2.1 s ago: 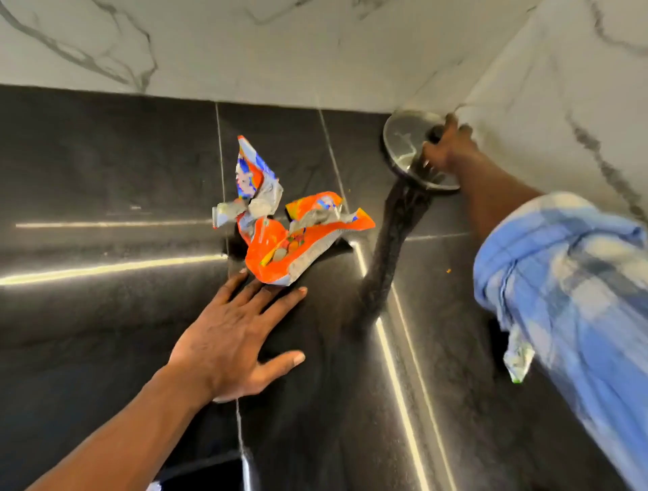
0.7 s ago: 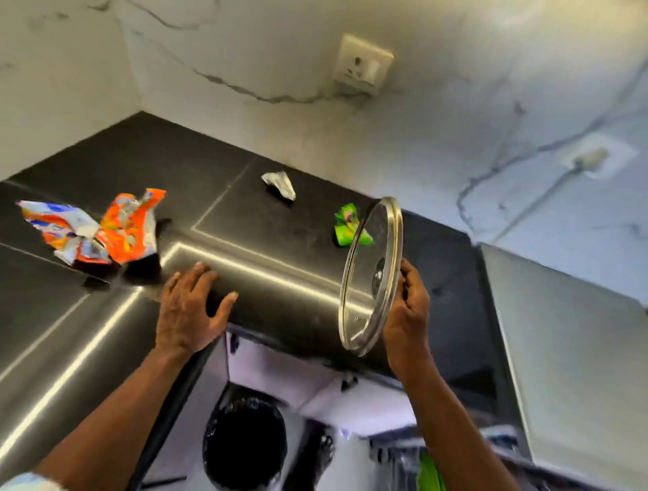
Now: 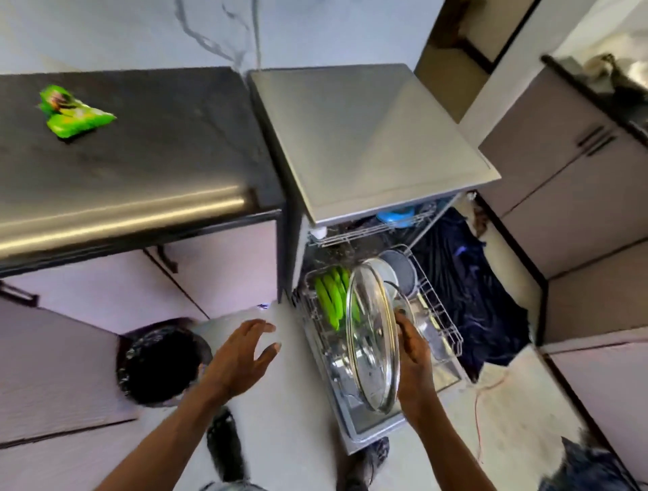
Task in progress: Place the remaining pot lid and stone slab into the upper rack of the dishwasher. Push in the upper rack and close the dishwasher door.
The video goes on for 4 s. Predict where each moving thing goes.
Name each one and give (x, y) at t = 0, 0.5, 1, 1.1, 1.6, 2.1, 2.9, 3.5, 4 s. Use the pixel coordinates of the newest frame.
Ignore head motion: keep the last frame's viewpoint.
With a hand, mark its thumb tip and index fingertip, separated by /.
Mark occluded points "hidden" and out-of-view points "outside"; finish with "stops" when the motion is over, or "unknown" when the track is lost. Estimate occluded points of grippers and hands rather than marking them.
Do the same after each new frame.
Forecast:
glass pot lid with black knob: (373, 339) (475, 357) (429, 325) (426, 325) (412, 318) (382, 239) stops
wire dishwasher rack with plates and lids: (380, 319) (380, 319) (380, 324) (379, 324) (379, 322) (379, 320) (388, 322) (372, 274) (354, 247)
left hand: (277, 343)/(272, 332) (363, 400)/(352, 397) (352, 396)/(346, 394) (351, 395)/(346, 394) (347, 395)/(347, 381) (348, 390)/(349, 385) (380, 390)/(384, 392) (354, 337)/(360, 335) (342, 290)/(342, 290)
right hand: (391, 331)/(381, 315) (486, 362)/(474, 354) (439, 328)/(434, 324) (436, 326)/(431, 321) (419, 317)/(414, 313) (436, 333)/(430, 337) (428, 360)/(430, 369) (407, 317)/(412, 317) (388, 273)/(388, 274)

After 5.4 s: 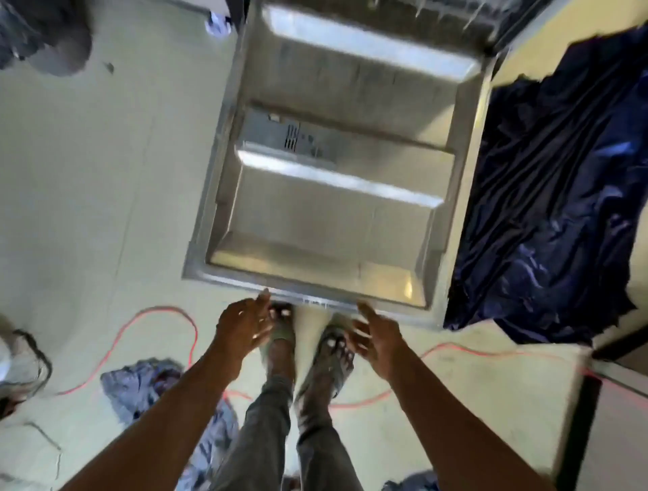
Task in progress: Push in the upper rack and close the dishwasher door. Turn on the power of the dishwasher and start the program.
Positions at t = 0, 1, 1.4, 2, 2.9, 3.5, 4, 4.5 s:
steel dishwasher door: (344, 172) (358, 153) outside outside outside outside stops
left hand: (270, 298)/(268, 307) (230, 241)/(232, 247) outside unknown
right hand: (355, 307)/(355, 318) (475, 308)/(447, 320) outside unknown

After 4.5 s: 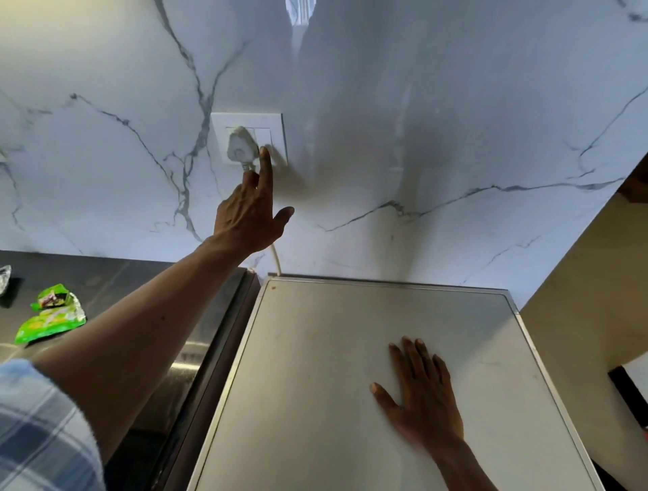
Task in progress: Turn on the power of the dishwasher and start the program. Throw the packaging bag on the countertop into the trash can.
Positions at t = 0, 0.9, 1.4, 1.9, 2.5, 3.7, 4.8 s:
left hand: (293, 207)/(263, 147) (267, 389)/(252, 325) outside outside outside outside outside
right hand: (378, 383)/(395, 343) (388, 397)/(394, 366) outside outside outside outside outside

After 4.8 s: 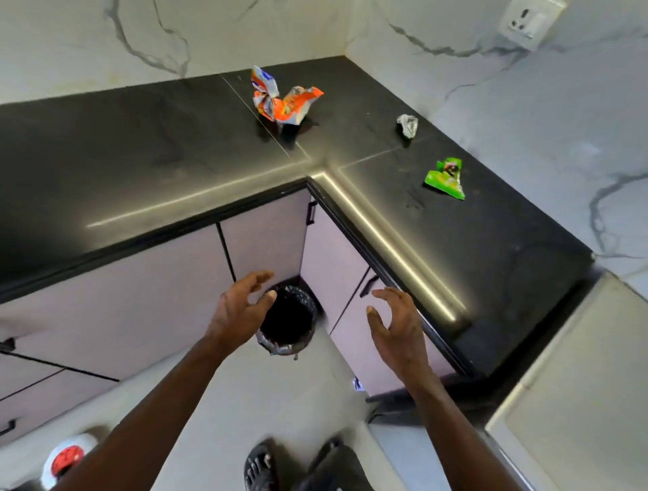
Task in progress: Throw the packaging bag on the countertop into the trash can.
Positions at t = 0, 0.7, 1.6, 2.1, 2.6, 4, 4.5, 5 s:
crumpled orange wrapper: (294, 105) (294, 105) (312, 129) (323, 134) (360, 148) (356, 172) (357, 178) (355, 183)
orange, blue and white wrapper: (264, 89) (264, 89) (264, 89) (295, 97) (354, 145) (340, 148) (335, 158) (330, 155)
green wrapper with silver back: (447, 178) (447, 178) (447, 178) (447, 178) (447, 178) (364, 153) stops
small crumpled silver-green wrapper: (407, 126) (407, 126) (407, 126) (407, 126) (407, 126) (407, 126) (408, 121) (390, 172)
left hand: (272, 294)/(273, 276) (251, 159)/(236, 145) (270, 117)/(258, 79) (287, 101)/(294, 96) (350, 156)/(358, 141) (366, 144)/(359, 143) (356, 154)/(350, 148) (359, 148)/(360, 152)
right hand: (372, 311)/(373, 296) (299, 149)/(314, 117) (293, 137)/(301, 129) (310, 126)/(319, 123) (354, 136)/(351, 139) (368, 158)/(358, 146) (398, 132)/(400, 123) (395, 165)/(402, 158)

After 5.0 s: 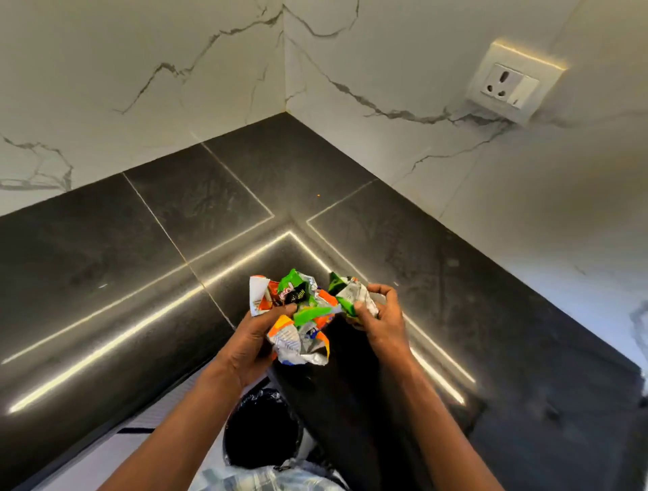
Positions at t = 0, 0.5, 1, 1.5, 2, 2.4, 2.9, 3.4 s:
crumpled orange wrapper: (302, 339) (227, 488) outside (246, 445) (259, 451) stops
orange, blue and white wrapper: (264, 295) (204, 415) (214, 488) (264, 413) (259, 426) stops
green wrapper with silver back: (302, 299) (223, 444) outside (240, 427) (234, 432) stops
small crumpled silver-green wrapper: (352, 295) (264, 439) outside (280, 411) (283, 428) stops
small purple-white wrapper: hidden hidden outside outside outside outside outside (265, 463)
left hand: (294, 311)/(301, 297) (215, 460)/(225, 429) outside outside/(245, 478) outside/(256, 481) outside/(282, 478) outside/(283, 475) (243, 473)/(237, 449)
right hand: (355, 304)/(363, 291) (234, 462)/(229, 445) outside (257, 441)/(271, 423) outside outside outside (260, 470)/(275, 456)

